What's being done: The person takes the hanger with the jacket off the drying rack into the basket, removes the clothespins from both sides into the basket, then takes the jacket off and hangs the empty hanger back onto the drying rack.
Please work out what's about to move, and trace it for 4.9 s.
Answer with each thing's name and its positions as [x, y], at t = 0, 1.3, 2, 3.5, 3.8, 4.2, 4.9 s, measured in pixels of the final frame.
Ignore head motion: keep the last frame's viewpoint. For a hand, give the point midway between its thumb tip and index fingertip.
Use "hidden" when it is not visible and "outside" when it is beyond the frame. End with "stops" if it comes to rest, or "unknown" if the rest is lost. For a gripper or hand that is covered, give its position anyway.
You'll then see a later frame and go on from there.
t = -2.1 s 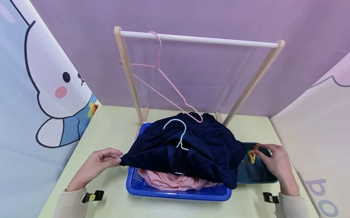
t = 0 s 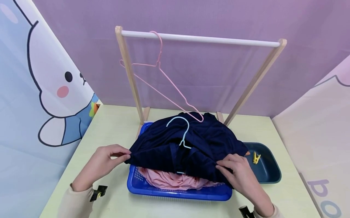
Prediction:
light blue hanger: [183, 146] [176, 143] [173, 143] [163, 136] [163, 136] [164, 138] [168, 142]
left hand: [128, 156] [154, 145] [150, 145] [134, 141] [134, 141] [137, 142] [145, 144]
right hand: [216, 167] [209, 159] [193, 150] [227, 159] [226, 160] [221, 149] [176, 140]

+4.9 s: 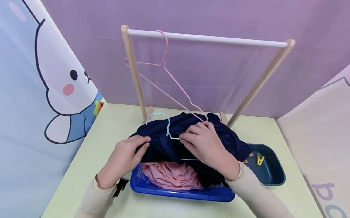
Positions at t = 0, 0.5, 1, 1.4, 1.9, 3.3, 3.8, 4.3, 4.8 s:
light blue hanger: [172, 142] [176, 143] [186, 144] [205, 143] [243, 145] [243, 95] [240, 79] [233, 84] [233, 84]
left hand: [149, 143] [152, 144] [150, 148] [147, 151] [144, 151] [143, 154] [143, 155] stops
right hand: [180, 140] [183, 142] [195, 139] [215, 136] [257, 137] [261, 91] [255, 74] [247, 77] [246, 79]

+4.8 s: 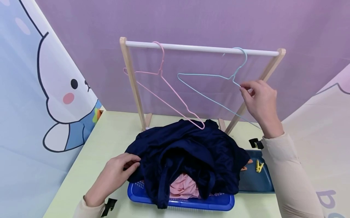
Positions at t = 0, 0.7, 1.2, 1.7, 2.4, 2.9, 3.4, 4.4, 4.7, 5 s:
navy blue jacket: [186, 156] [184, 156] [184, 156] [184, 156] [183, 156] [181, 157] [178, 159] stops
left hand: [138, 164] [120, 176] [127, 186] stops
right hand: [241, 86] [242, 100] [219, 126] [211, 133] [211, 136] [201, 135] [184, 148] [185, 162] [197, 153] [217, 153]

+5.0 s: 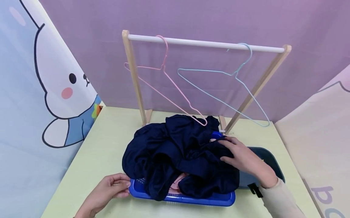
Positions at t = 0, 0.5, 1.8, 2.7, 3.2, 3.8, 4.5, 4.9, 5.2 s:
navy blue jacket: [180, 156] [180, 156] [172, 155] [172, 156] [172, 159] [174, 162] [182, 157] [187, 155] [187, 156]
right hand: [219, 149] [222, 154] [169, 152] [167, 165] [140, 150] [136, 153] [184, 157] [195, 161] [194, 161]

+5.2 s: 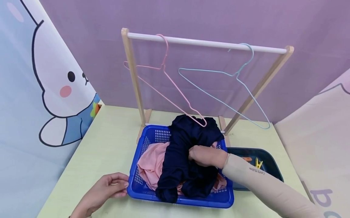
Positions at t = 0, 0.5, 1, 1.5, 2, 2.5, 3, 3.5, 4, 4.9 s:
navy blue jacket: [186, 156] [186, 156] [184, 155] [184, 155] [184, 155] [184, 156] [180, 157] [179, 157] [178, 155] [181, 158]
left hand: [128, 183] [131, 164] [133, 156] stops
right hand: [193, 162] [194, 163] [196, 153] [202, 130] [202, 133] [202, 130] [182, 166] [177, 178] [176, 173] [194, 133]

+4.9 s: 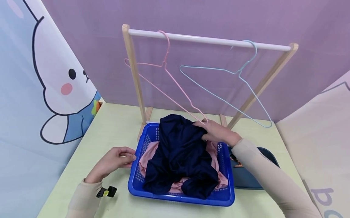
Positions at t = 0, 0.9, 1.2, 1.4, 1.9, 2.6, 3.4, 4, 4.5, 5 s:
navy blue jacket: [182, 156] [178, 161] [177, 163] [177, 162] [178, 162] [179, 163] [178, 164] [179, 163] stops
right hand: [195, 131] [183, 168] [181, 174] [182, 173] [177, 151] [160, 128] [180, 149] [181, 173] [176, 164] [183, 132]

